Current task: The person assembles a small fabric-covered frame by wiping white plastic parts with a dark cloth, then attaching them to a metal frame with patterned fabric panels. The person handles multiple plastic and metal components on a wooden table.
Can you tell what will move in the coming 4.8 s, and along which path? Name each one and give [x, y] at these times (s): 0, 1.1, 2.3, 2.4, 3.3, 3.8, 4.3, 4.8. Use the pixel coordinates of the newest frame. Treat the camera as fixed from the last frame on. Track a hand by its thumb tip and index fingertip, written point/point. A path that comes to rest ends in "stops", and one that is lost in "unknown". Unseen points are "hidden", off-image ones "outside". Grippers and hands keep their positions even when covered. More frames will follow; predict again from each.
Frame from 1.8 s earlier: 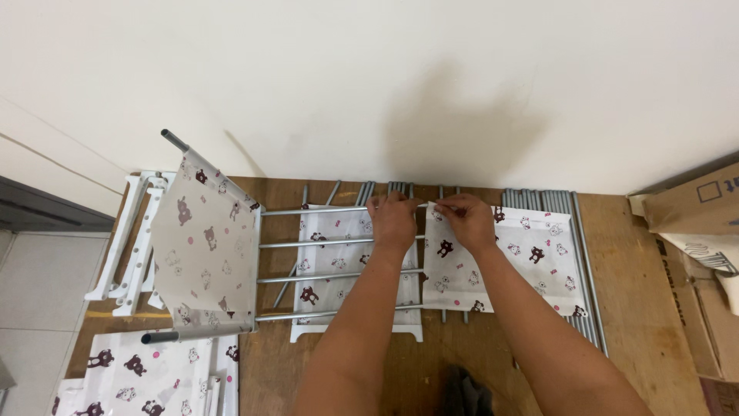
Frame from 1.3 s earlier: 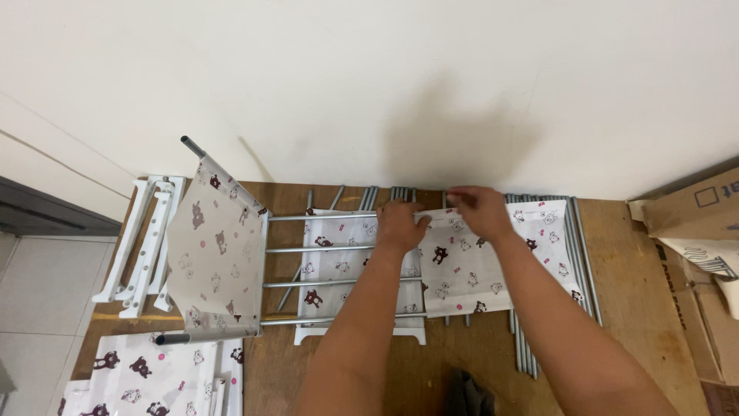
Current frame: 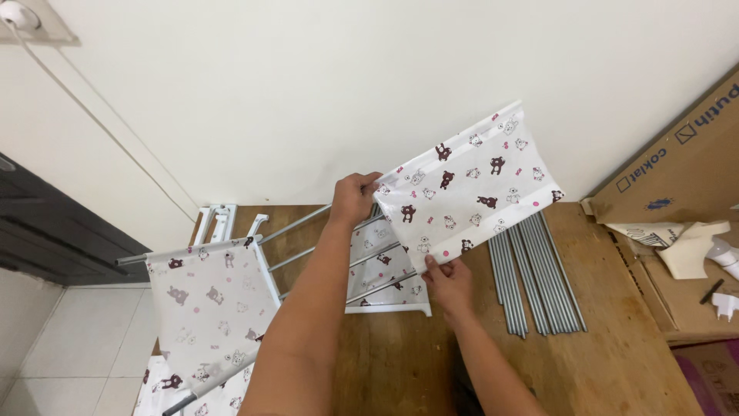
metal rod frame with fabric side panel: [225, 312] [372, 341] [387, 320] [387, 319] [374, 273] [335, 281] [297, 276] [241, 283]
bear-patterned fabric shelf sheet: [468, 187] [388, 52] [403, 239] [403, 237] [468, 188] [444, 249] [377, 254] [343, 241]
fabric side panel with two rods and plastic bracket: [381, 275] [381, 275] [381, 275] [381, 275] [381, 275] [381, 275] [380, 302] [378, 291]
left hand: [374, 184]/[379, 175] [317, 188]/[312, 179] [349, 268]/[345, 261] [350, 267]/[345, 259] [341, 278]/[346, 271] [374, 316]/[373, 309] [310, 298]/[313, 294] [287, 304]/[290, 299]
right hand: [429, 258]/[430, 258] [444, 191]/[445, 177] [423, 267]/[429, 269] [423, 267]/[432, 274] [434, 272]/[433, 276] [389, 327]/[388, 326] [398, 323]/[400, 304] [369, 320]/[371, 311]

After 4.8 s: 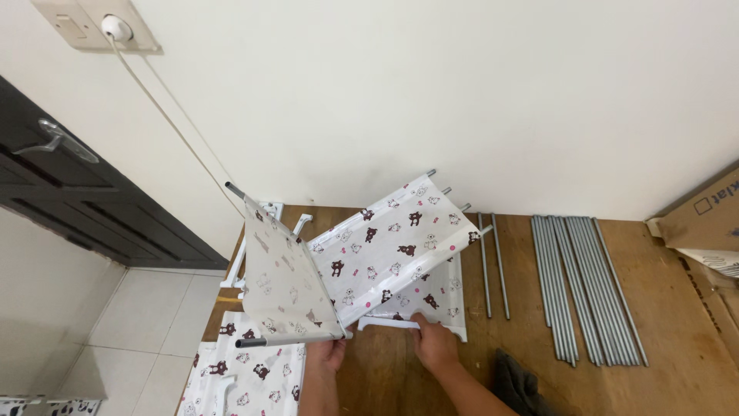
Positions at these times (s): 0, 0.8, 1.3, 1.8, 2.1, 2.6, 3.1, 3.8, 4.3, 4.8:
metal rod frame with fabric side panel: [286, 283] [257, 285] [278, 287] [329, 287] [337, 274] [338, 271] [332, 272] [329, 274] [333, 269] [329, 286]
bear-patterned fabric shelf sheet: [387, 246] [383, 219] [401, 248] [424, 303] [427, 300] [428, 299] [425, 297] [425, 297] [424, 301] [422, 307]
fabric side panel with two rods and plastic bracket: [421, 300] [486, 319] [636, 332] [634, 333] [615, 328] [608, 333] [602, 316] [598, 296] [562, 279] [514, 271]
left hand: [329, 307]/[331, 301] [327, 306]/[328, 297] [333, 319]/[336, 312] [345, 323]/[349, 322] [341, 312]/[347, 312] [351, 359]/[360, 362] [468, 325]/[469, 326] [468, 328]/[469, 330] [472, 333]/[470, 333] [469, 341]/[468, 340]
right hand: [411, 329]/[412, 321] [528, 353]/[527, 349] [570, 342]/[554, 331] [543, 321]/[530, 316] [539, 323]/[527, 319] [538, 323]/[524, 321] [545, 317]/[526, 316] [551, 293]/[527, 293] [542, 292]/[513, 292] [558, 312]/[523, 313]

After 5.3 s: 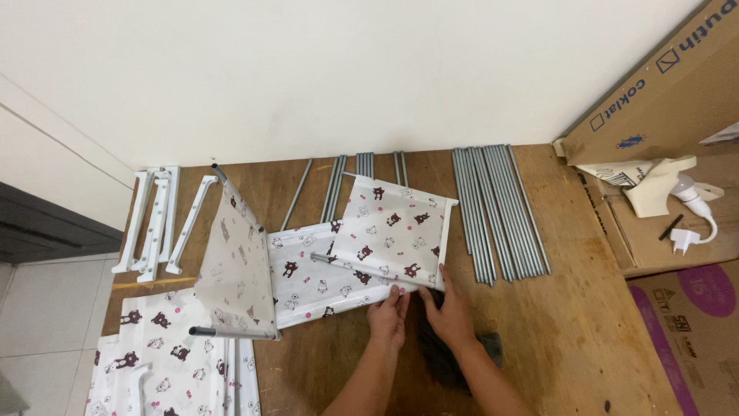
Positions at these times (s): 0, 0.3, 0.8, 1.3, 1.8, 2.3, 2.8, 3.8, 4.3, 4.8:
metal rod frame with fabric side panel: [239, 266] [239, 267] [241, 246] [243, 248] [246, 243] [247, 243] [245, 254] [246, 253] [240, 248] [245, 255]
bear-patterned fabric shelf sheet: [323, 277] [324, 279] [349, 256] stops
fabric side panel with two rods and plastic bracket: [393, 233] [389, 234] [487, 212] [488, 215] [485, 213] [489, 214] [489, 219] [467, 215] [460, 216] [453, 219]
left hand: [396, 288]/[394, 285] [396, 290]/[393, 287] [397, 284]/[396, 281] [399, 283]/[397, 280] [401, 284]/[399, 281] [402, 283]/[401, 279] [362, 290]/[371, 298] [427, 253]/[423, 251] [423, 255]/[421, 254] [424, 233]/[422, 227]
right hand: [420, 290]/[444, 263] [426, 291]/[441, 269] [450, 279]/[455, 268] [451, 282]/[449, 275] [445, 279]/[444, 280] [443, 273]/[448, 275] [445, 277]/[447, 284] [443, 275]/[446, 274] stops

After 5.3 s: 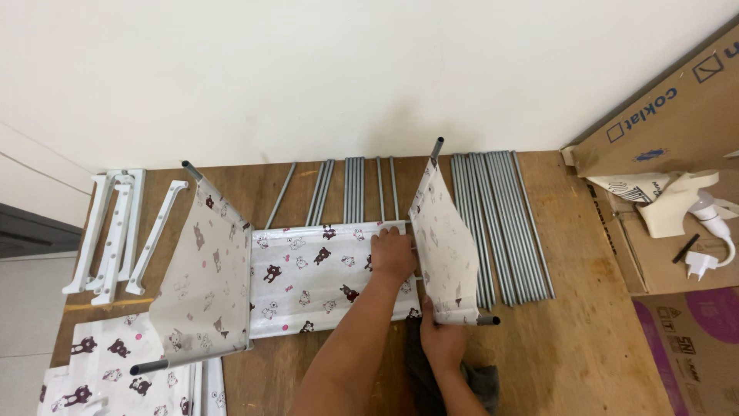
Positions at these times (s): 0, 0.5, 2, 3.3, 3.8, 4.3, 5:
metal rod frame with fabric side panel: [208, 277] [211, 258] [215, 263] [218, 275] stops
fabric side panel with two rods and plastic bracket: [445, 245] [450, 241] [447, 249] [453, 243] [453, 244] [456, 244] [464, 244]
left hand: [406, 255]/[406, 247] [410, 250]/[411, 245] [416, 246]/[414, 245] [414, 247]/[407, 246] [415, 241]/[413, 241] [404, 219]/[407, 211] [406, 217]/[410, 212]
right hand: [428, 301]/[435, 296] [427, 301]/[429, 296] [430, 296]/[431, 296] [412, 273]/[424, 247] [408, 265]/[416, 244] [401, 268]/[415, 231] [422, 243]/[424, 241]

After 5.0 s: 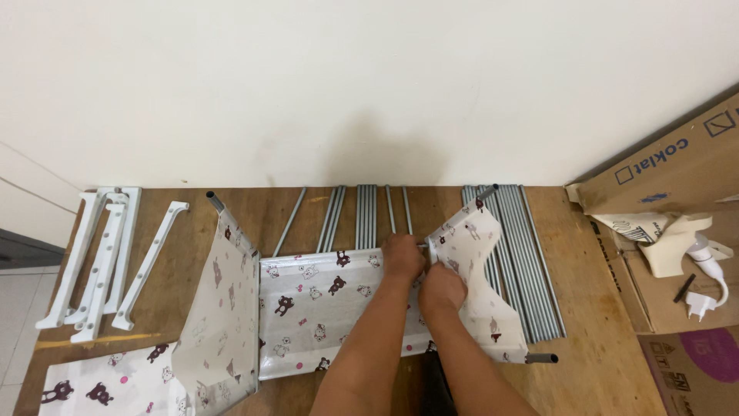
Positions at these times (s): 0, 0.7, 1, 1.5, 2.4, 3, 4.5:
metal rod frame with fabric side panel: [222, 314] [218, 323] [220, 323] [222, 321] [224, 296] [225, 305] [235, 267]
bear-patterned fabric shelf sheet: [333, 312] [330, 314] [332, 312] [332, 315] [349, 309] [351, 316] [350, 307]
fabric side panel with two rods and plastic bracket: [479, 281] [478, 280] [477, 281] [481, 273] [474, 258] [469, 269] [462, 260]
left hand: [419, 250]/[423, 245] [417, 249]/[421, 241] [419, 248]/[423, 240] [398, 260]/[392, 244] [295, 306]/[248, 314] [301, 306]/[253, 312] [274, 378]/[253, 361]
right hand: [435, 279]/[436, 276] [436, 278]/[436, 275] [433, 279]/[433, 276] [424, 281]/[438, 269] [427, 289]/[436, 274] [414, 278]/[437, 269] [445, 363]/[466, 340]

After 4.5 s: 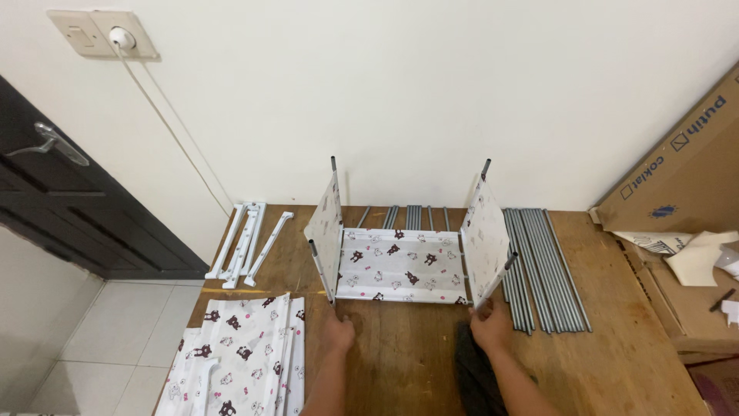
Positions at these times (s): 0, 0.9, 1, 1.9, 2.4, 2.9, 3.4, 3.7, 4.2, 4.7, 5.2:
white plastic bracket: [269, 247] [269, 247] [269, 247] [277, 238] [262, 238] [232, 202] [371, 190] [436, 280] [423, 285] [426, 280] [425, 267]
dark cloth: [476, 372] [476, 372] [476, 372] [476, 372] [476, 372] [476, 372] [476, 372] [491, 382] [472, 340] [442, 310] [449, 295]
left hand: [347, 313]/[333, 304] [308, 314]/[308, 313] [290, 311]/[291, 310] [258, 279]/[255, 276] [256, 269]/[257, 267] [234, 247]/[234, 249] [347, 258]/[347, 256] [416, 319]/[412, 318] [411, 319]/[414, 322] [416, 306]/[421, 296] [416, 300]/[416, 282]
right hand: [471, 307]/[488, 295] [336, 334]/[336, 327] [310, 330]/[309, 323] [269, 285]/[254, 254] [257, 258]/[260, 258] [206, 245]/[217, 236] [419, 300]/[420, 294] [481, 358]/[505, 349] [486, 321]/[495, 320] [457, 279]/[464, 276] [471, 257]/[467, 258]

